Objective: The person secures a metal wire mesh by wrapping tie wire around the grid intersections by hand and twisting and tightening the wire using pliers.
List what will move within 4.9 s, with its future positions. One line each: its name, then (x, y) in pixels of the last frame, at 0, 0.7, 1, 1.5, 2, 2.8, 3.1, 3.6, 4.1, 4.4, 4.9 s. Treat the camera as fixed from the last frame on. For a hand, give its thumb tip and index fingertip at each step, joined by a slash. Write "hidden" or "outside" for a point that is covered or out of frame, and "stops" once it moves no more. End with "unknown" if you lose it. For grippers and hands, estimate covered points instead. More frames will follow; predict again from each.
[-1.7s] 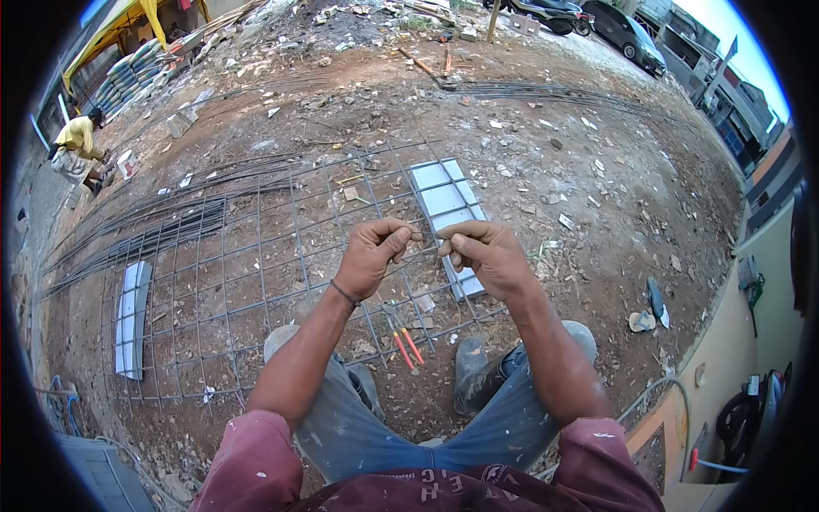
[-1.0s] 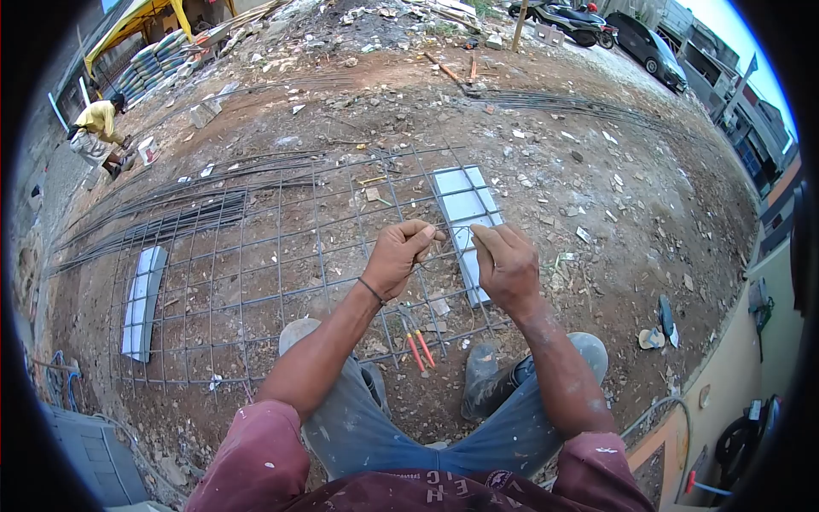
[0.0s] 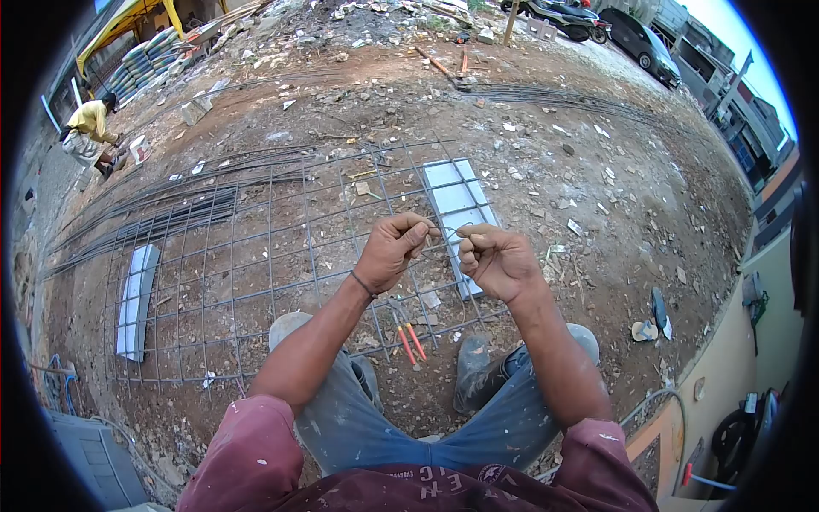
thin tie wire: (448, 233) (453, 227) (449, 225) (450, 225) (440, 228) (438, 259) (434, 261) (435, 264) (449, 245) (445, 212) (468, 233)
left hand: (423, 223)/(432, 226) (423, 220)/(430, 226) (414, 215)/(424, 226) (406, 212)/(416, 224) (409, 216)/(421, 228) (411, 226)/(420, 241) (418, 232)/(425, 243) (421, 244)/(425, 253) (383, 203)/(425, 214) (376, 208)/(403, 215) (438, 251)/(443, 227)
right hand: (478, 232)/(460, 225) (475, 223)/(468, 228) (470, 229)/(470, 227) (474, 234)/(482, 194) (462, 239)/(459, 223) (459, 240)/(463, 233) (469, 231)/(477, 238) (453, 247)/(449, 241) (478, 237)/(478, 248) (486, 229)/(488, 228) (483, 240)/(487, 242)

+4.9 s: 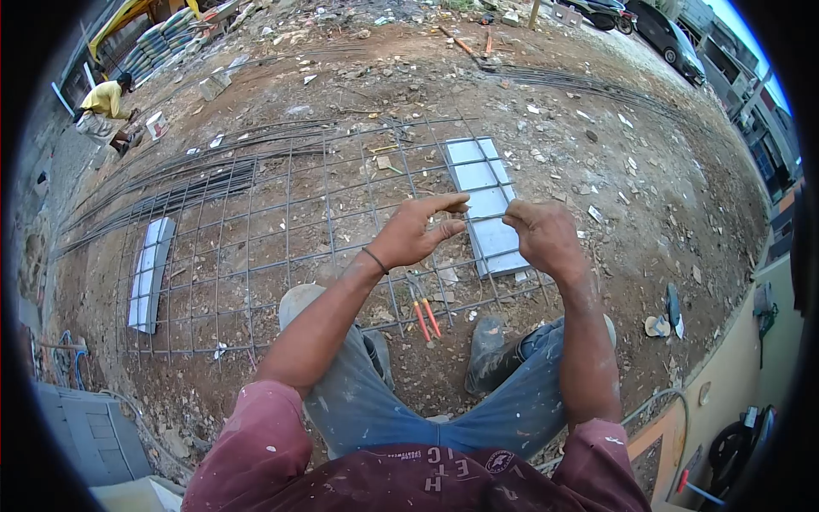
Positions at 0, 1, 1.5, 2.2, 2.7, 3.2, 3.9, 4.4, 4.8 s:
thin tie wire: (493, 205) (482, 222) (438, 203) (443, 231) (451, 222) (549, 65) (523, 276) (514, 279) (511, 280)
left hand: (462, 222)/(467, 198) (461, 216)/(463, 213) (412, 173)/(419, 168) (380, 175)/(388, 168) (448, 215)/(451, 209) (447, 162)/(458, 163) (476, 249)/(469, 251) (486, 251)/(477, 257) (483, 253)/(474, 260)
right hand: (508, 213)/(512, 216) (504, 197)/(515, 159) (430, 233)/(423, 231) (541, 236)/(507, 234) (452, 237)/(449, 220) (506, 166)/(504, 170) (530, 270)/(529, 269) (521, 282)/(518, 282) (519, 285)/(518, 284)

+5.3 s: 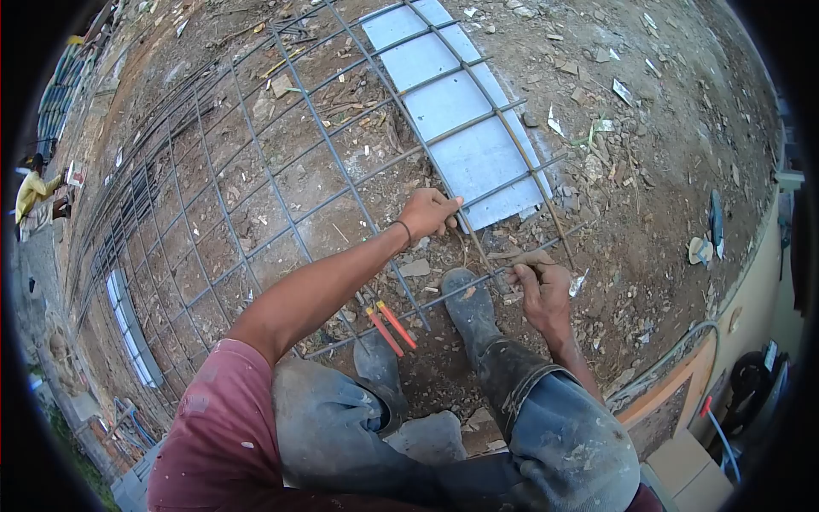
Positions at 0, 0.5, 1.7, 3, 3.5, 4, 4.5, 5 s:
thin tie wire: (499, 256) (471, 186) (453, 227) (452, 213) (466, 232) (469, 232) (466, 224) (460, 222)
left hand: (463, 197)/(448, 212) (428, 179)/(433, 205) (442, 217)/(449, 199) (445, 215)/(450, 199) (457, 202)/(452, 209) (464, 196)/(451, 214) stops
right hand: (520, 261)/(514, 264) (471, 250)/(472, 253) (472, 231)/(467, 224) (463, 202)/(465, 201) (485, 198)/(485, 207) (486, 199)/(486, 207) (477, 210)/(488, 215) (469, 214)/(465, 211)

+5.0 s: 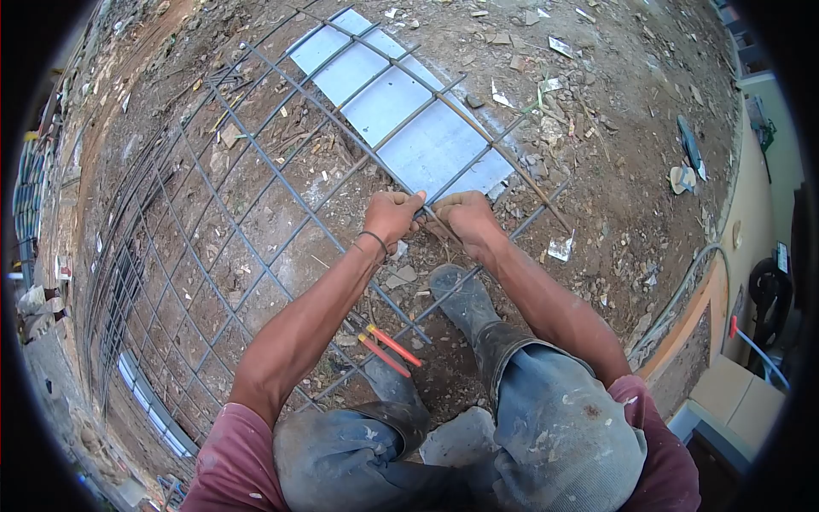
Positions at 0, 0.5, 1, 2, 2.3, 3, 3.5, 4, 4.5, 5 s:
thin tie wire: (429, 220) (424, 205) (420, 213) (429, 233) (429, 229) (430, 232) (428, 233) (420, 227) (418, 227) (443, 128)
left hand: (421, 190)/(417, 213) (413, 183)/(417, 198) (413, 190)/(421, 195) (410, 206)/(412, 210) (416, 209)/(416, 211) (417, 202)/(420, 206) (418, 204)/(422, 209) (414, 216)/(413, 216) (412, 214)/(416, 209) (424, 209)/(407, 200)
right hand: (435, 209)/(430, 208) (437, 192)/(434, 185) (425, 184)/(432, 176) (431, 208)/(435, 203) (430, 204)/(433, 205) (424, 206)/(426, 205) (430, 217)/(417, 195) (420, 215)/(417, 211) (417, 211)/(415, 208) (430, 190)/(430, 193)

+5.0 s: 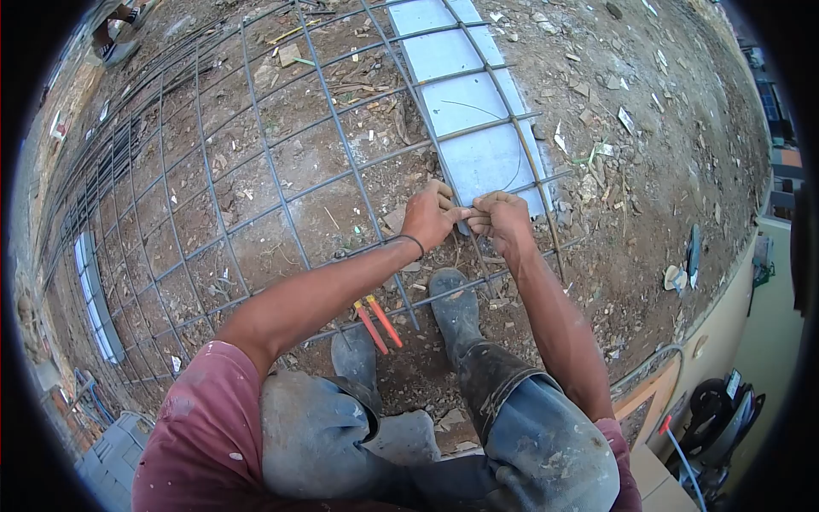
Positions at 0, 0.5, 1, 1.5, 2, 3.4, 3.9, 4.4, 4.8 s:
pliers with orange-red handles: (369, 311) (369, 311) (369, 311) (369, 311) (369, 311) (369, 311) (365, 306) (374, 295) (526, 249)
thin tie wire: (514, 147) (514, 140) (471, 212) (464, 211) (473, 220) (490, 160) stops
left hand: (463, 211)/(450, 196) (470, 212)/(465, 203) (471, 207)/(469, 199) (439, 204)/(440, 183) (454, 181)/(438, 169) (456, 177)/(443, 170) (460, 179)/(449, 191) (458, 179)/(448, 197) (457, 179)/(448, 205)
right hand: (477, 196)/(476, 200) (478, 197)/(479, 198) (463, 223)/(462, 220) (479, 211)/(474, 197) (466, 213)/(470, 208) (466, 207)/(474, 207) (378, 341)/(357, 313) (384, 329)/(357, 303) (532, 255)/(541, 249)

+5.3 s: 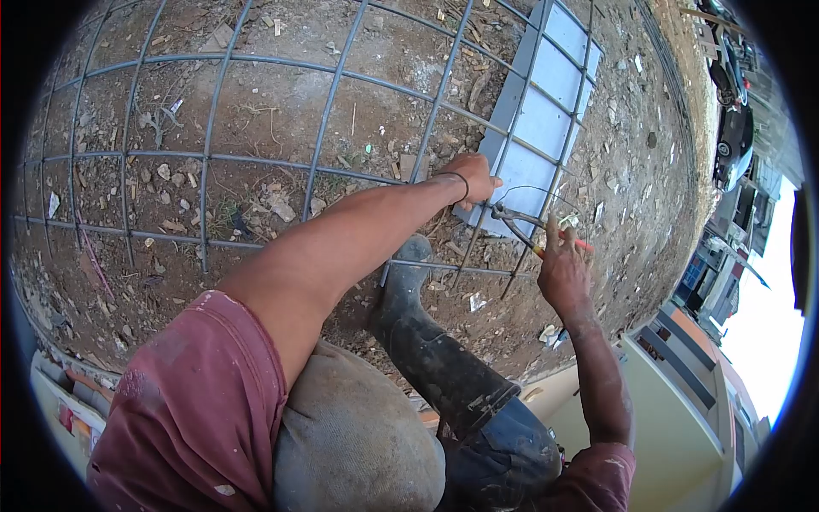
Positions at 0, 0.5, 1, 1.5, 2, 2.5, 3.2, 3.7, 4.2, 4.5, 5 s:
pliers with orange-red handles: (535, 234) (536, 226) (534, 227) (532, 219) (534, 233) (537, 224) (534, 222) (524, 251) (534, 261) (502, 269) (484, 269)
thin tie wire: (530, 187) (528, 180) (525, 166) (522, 163) (526, 202) (523, 292) (513, 238) (519, 214) (535, 201) (480, 217) (410, 131)
left hand: (500, 179)/(475, 193) (499, 181)/(473, 194) (499, 181)/(474, 195) (500, 181)/(479, 188) (500, 181)/(480, 185) (497, 180)/(476, 183) (498, 179)/(477, 182) (499, 178)/(478, 181) (504, 169)/(480, 170) (496, 200)/(491, 205) (444, 166)/(439, 187)
right hand: (545, 248)/(554, 213) (546, 242)/(556, 208) (548, 231)/(559, 233) (542, 216)/(549, 216) (545, 245)/(557, 231) (546, 228)/(564, 249) (545, 232)/(559, 223) (526, 268)/(533, 267) (530, 258)/(520, 274) (474, 272)/(468, 276) (447, 274)/(455, 242)

